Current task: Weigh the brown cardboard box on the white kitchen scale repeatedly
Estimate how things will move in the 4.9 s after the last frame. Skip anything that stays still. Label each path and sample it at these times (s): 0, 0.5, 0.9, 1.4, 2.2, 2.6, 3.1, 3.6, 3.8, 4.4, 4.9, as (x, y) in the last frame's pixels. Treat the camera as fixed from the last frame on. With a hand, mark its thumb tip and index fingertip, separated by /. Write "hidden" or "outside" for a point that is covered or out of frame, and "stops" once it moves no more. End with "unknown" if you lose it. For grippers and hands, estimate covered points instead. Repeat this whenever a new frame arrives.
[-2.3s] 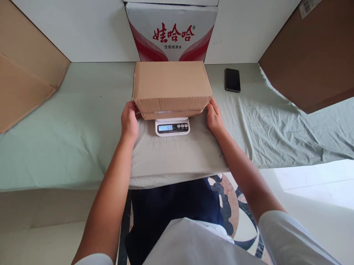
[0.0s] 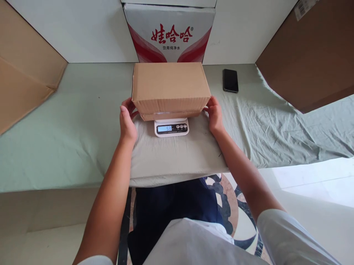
small brown cardboard box: (171, 91) (171, 91) (171, 91) (171, 90) (174, 57) (162, 57) (167, 69) (168, 69) (167, 70) (167, 70) (164, 53)
left hand: (118, 106)/(135, 99) (119, 106)/(134, 99) (119, 106)/(133, 100) (121, 106)/(136, 103) (118, 89)/(137, 86) (120, 68)/(134, 69) (127, 71)/(145, 82) (131, 70)/(145, 84) (131, 68)/(145, 84) (138, 78)/(140, 77) (145, 71)/(140, 71)
right hand: (208, 103)/(201, 97) (208, 103)/(202, 95) (207, 107)/(202, 94) (204, 109)/(201, 91) (203, 90)/(206, 69) (179, 66)/(188, 55) (180, 78)/(187, 68) (180, 78)/(188, 69) (181, 79)/(187, 69) (188, 77)/(189, 71) (184, 71)/(196, 52)

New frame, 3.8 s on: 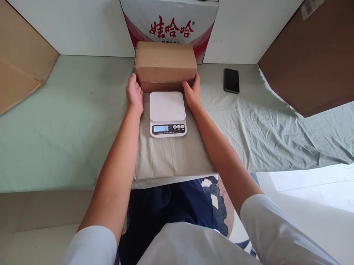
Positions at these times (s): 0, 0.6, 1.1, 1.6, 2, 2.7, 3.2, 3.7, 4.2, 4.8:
small brown cardboard box: (166, 66) (165, 67) (163, 48) (164, 71) (164, 83) (167, 87) stops
left hand: (126, 62)/(142, 81) (135, 74)/(137, 73) (142, 66)/(137, 66) (131, 112)/(131, 94) (138, 116)/(136, 96) (139, 112)/(137, 99) (138, 111)/(136, 100) unknown
right hand: (179, 76)/(186, 66) (187, 74)/(189, 68) (183, 68)/(196, 48) (187, 119)/(204, 86) (188, 120)/(202, 91) (191, 115)/(201, 90) (192, 114)/(201, 91) (196, 114)/(205, 91) (202, 106)/(204, 88) (203, 106)/(204, 90)

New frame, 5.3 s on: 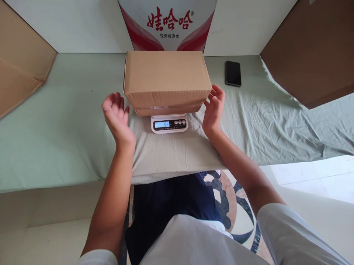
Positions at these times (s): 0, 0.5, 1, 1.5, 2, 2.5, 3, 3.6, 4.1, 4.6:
left hand: (101, 102)/(112, 94) (100, 102)/(115, 93) (89, 104)/(114, 94) (96, 101)/(123, 91) (95, 102)/(123, 90) (92, 101)/(123, 90) (93, 102)/(124, 90) (93, 101)/(124, 91) (95, 101)/(126, 92) (98, 101)/(129, 93)
right hand: (213, 92)/(210, 87) (218, 93)/(210, 93) (211, 93)/(207, 96) (210, 93)/(206, 97) (209, 94)/(206, 98) (208, 102)/(208, 103) (210, 96)/(208, 103) (210, 98)/(207, 102) (214, 93)/(207, 102) (217, 92)/(206, 101)

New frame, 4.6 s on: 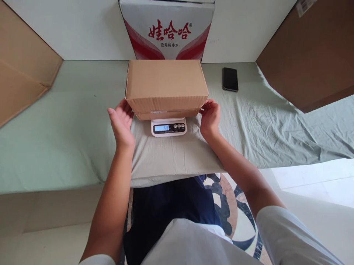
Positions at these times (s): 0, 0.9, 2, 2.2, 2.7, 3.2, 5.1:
small brown cardboard box: (166, 89) (166, 89) (166, 88) (168, 73) (164, 62) (163, 69) (157, 44)
left hand: (102, 106)/(131, 98) (98, 106)/(132, 98) (122, 107)/(138, 95) (119, 96)/(139, 89) (127, 68)/(140, 70) (128, 78)/(139, 75) unknown
right hand: (214, 97)/(205, 105) (209, 99)/(202, 96) (200, 99)/(195, 99) (209, 89)/(201, 89) (191, 67)/(188, 60) (189, 79)/(184, 73) (189, 77)/(190, 58)

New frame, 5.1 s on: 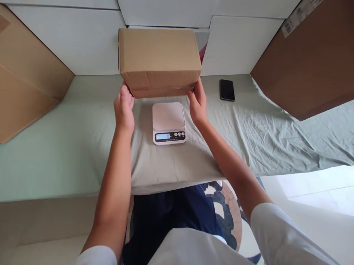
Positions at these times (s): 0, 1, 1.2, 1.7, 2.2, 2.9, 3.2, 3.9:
small brown cardboard box: (160, 63) (167, 100) stops
right hand: (189, 91)/(190, 73) (191, 124)/(196, 104) (191, 125)/(196, 104) (192, 125)/(196, 105) (225, 113)/(220, 104) (217, 112)/(203, 102) stops

